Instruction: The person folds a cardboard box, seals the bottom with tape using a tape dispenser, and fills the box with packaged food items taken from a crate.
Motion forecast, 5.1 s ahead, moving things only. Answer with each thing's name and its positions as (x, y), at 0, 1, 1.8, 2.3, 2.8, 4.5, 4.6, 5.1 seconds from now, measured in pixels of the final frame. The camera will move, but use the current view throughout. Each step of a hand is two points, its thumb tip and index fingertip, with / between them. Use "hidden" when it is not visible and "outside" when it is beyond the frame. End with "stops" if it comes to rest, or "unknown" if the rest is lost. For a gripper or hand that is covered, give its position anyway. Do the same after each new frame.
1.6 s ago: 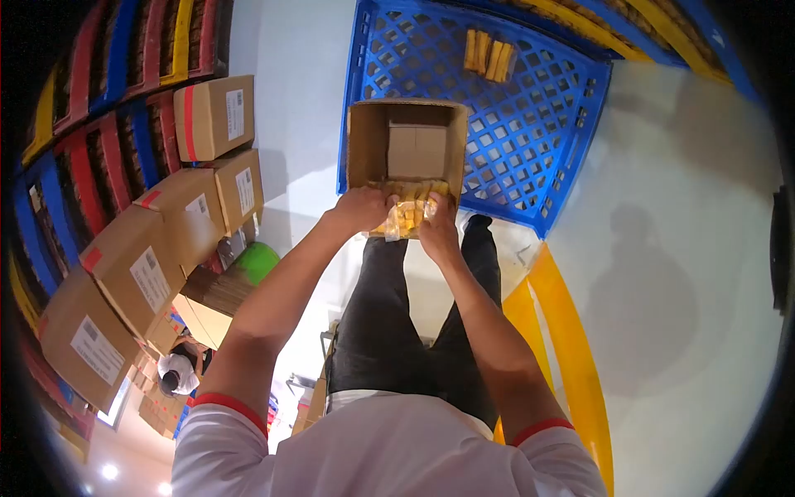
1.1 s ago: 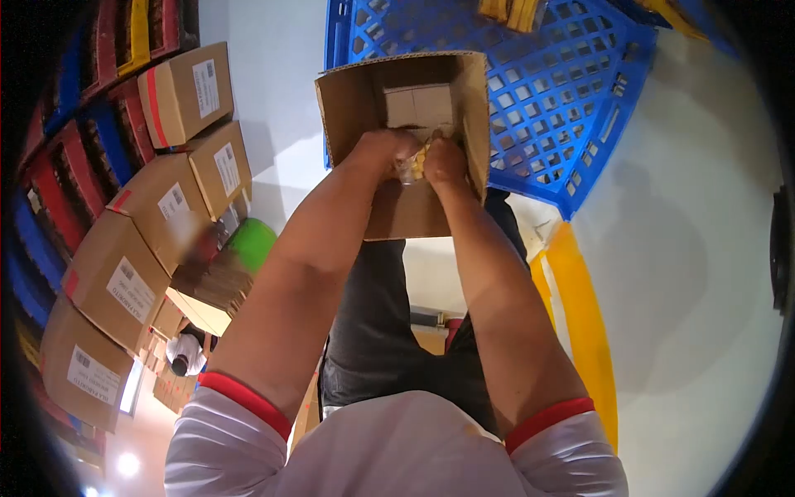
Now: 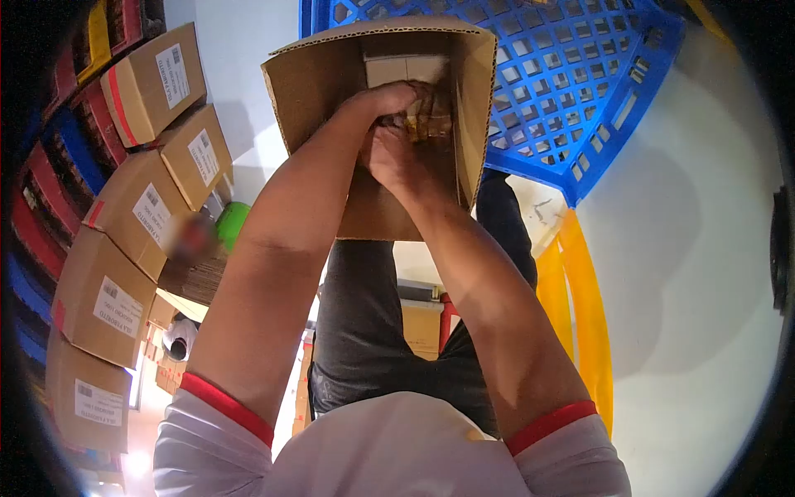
bunch of wrapped yellow snack packs: (414, 119) (417, 136) (401, 143) (398, 147) (393, 139) hidden hidden (380, 124)
pair of wrapped yellow snack packs: outside outside outside outside outside outside outside (594, 62)
left hand: (423, 92)/(427, 94) (435, 130)/(444, 110) (406, 135)/(413, 123) (405, 129)/(404, 125) (404, 122)/(400, 112) outside outside (591, 78)/(565, 53)
right hand: (362, 139)/(359, 128) (433, 222)/(423, 200) (408, 172)/(411, 173) (414, 168)/(418, 164) (406, 131)/(409, 115) outside outside (620, 83)/(601, 68)

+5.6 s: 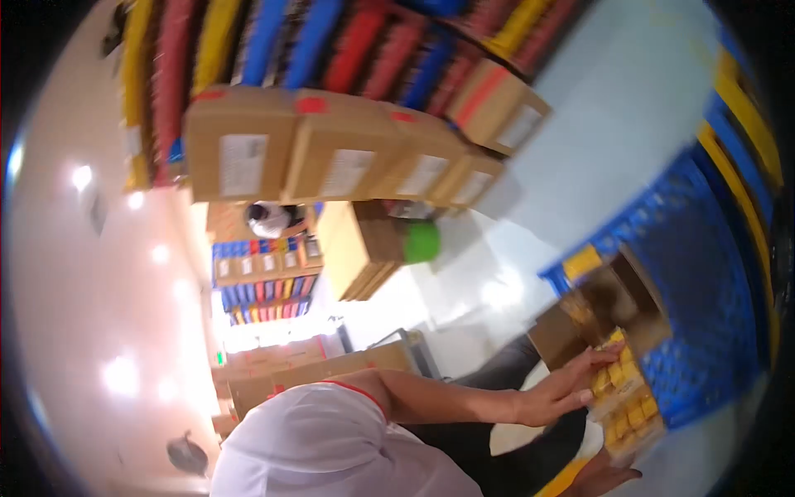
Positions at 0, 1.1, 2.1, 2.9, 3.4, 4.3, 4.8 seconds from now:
pair of wrapped yellow snack packs: (624, 398) (572, 340) (639, 291) (641, 289) (641, 289) (642, 295) (634, 292)
single wrapped yellow snack pack: (580, 262) (580, 262) (580, 262) (592, 256) (529, 266) (599, 370) (625, 342)
left hand: (593, 396)/(615, 353) (558, 353)/(565, 327) (607, 315)/(615, 293) (583, 278)/(595, 249) (512, 281)/(515, 253) (636, 307)/(634, 296) (635, 285)/(633, 279)
right hand: (638, 465)/(642, 435) (594, 377)/(611, 367) (646, 312)/(645, 302) (583, 341)/(586, 331) (577, 357)/(578, 342) (576, 382)/(603, 377) (609, 348)/(619, 349)

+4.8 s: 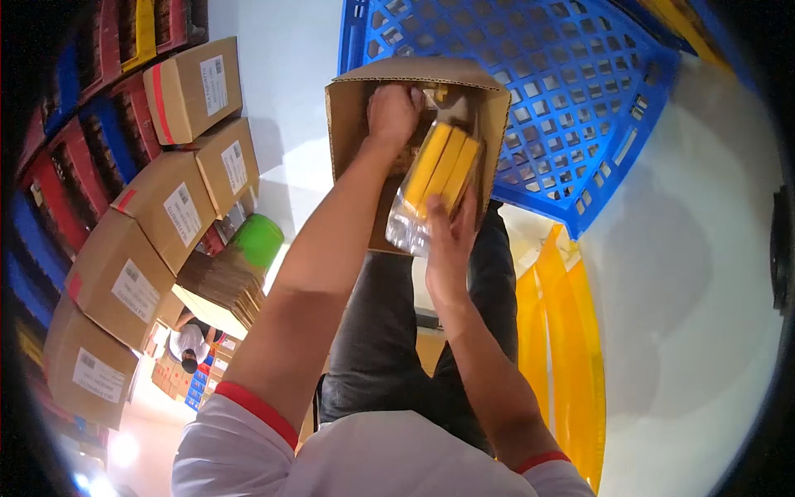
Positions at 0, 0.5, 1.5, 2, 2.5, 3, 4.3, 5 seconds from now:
open cardboard box: (417, 149) (417, 149) (417, 149) (446, 132) (444, 130) (442, 133) (445, 129) (429, 360)
bunch of wrapped yellow snack packs: (405, 159) (405, 159) (405, 159) (405, 159) (405, 159) (405, 159) (423, 161) (444, 442)
pair of wrapped yellow snack packs: (432, 96) (400, 93) (375, 85) (386, 78) (411, 73) (412, 71) (402, 72) (363, 326)
single wrapped yellow snack pack: (436, 178) (427, 104) (440, 85) (432, 67) (432, 67) (432, 66) (388, 90) outside
left hand: (420, 91)/(414, 88) (404, 93)/(398, 86) (366, 164)/(327, 125) (363, 161)/(347, 120) (358, 155)/(340, 116) (357, 156)/(341, 120) (362, 177)/(363, 161) (355, 429)/(359, 407)
right hand: (433, 195)/(460, 173) (451, 89)/(471, 92) (457, 69)/(441, 72) (433, 66)/(414, 59) (396, 72)/(405, 74) (459, 62)/(446, 58) (501, 173)/(516, 174) (521, 486)/(537, 453)

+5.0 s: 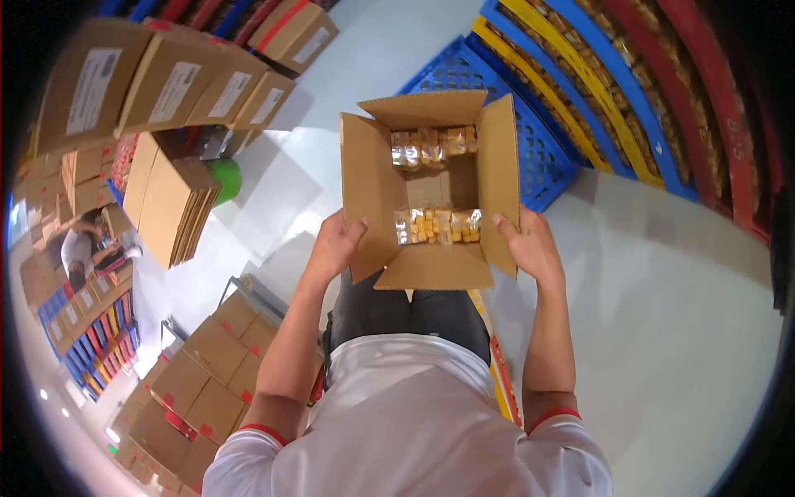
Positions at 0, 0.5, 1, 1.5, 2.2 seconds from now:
open cardboard box: (431, 189) (280, 257) (131, 292) (92, 267) (94, 242)
bunch of wrapped yellow snack packs: (437, 225) (276, 270) (138, 319) (104, 281) (101, 256)
pair of wrapped yellow snack packs: (419, 148) (260, 198) (130, 261) (103, 256) (104, 241)
single wrapped yellow snack pack: (460, 140) (160, 247) (65, 321) (52, 292) (60, 260)
left hand: (362, 220)/(364, 216) (257, 318)/(264, 312) (141, 343)/(142, 331) (107, 309)/(106, 304) (100, 277)/(99, 274)
right hand: (501, 217)/(502, 204) (318, 287)/(323, 251) (125, 287)/(130, 273) (89, 237)/(96, 229) (91, 223)/(96, 211)

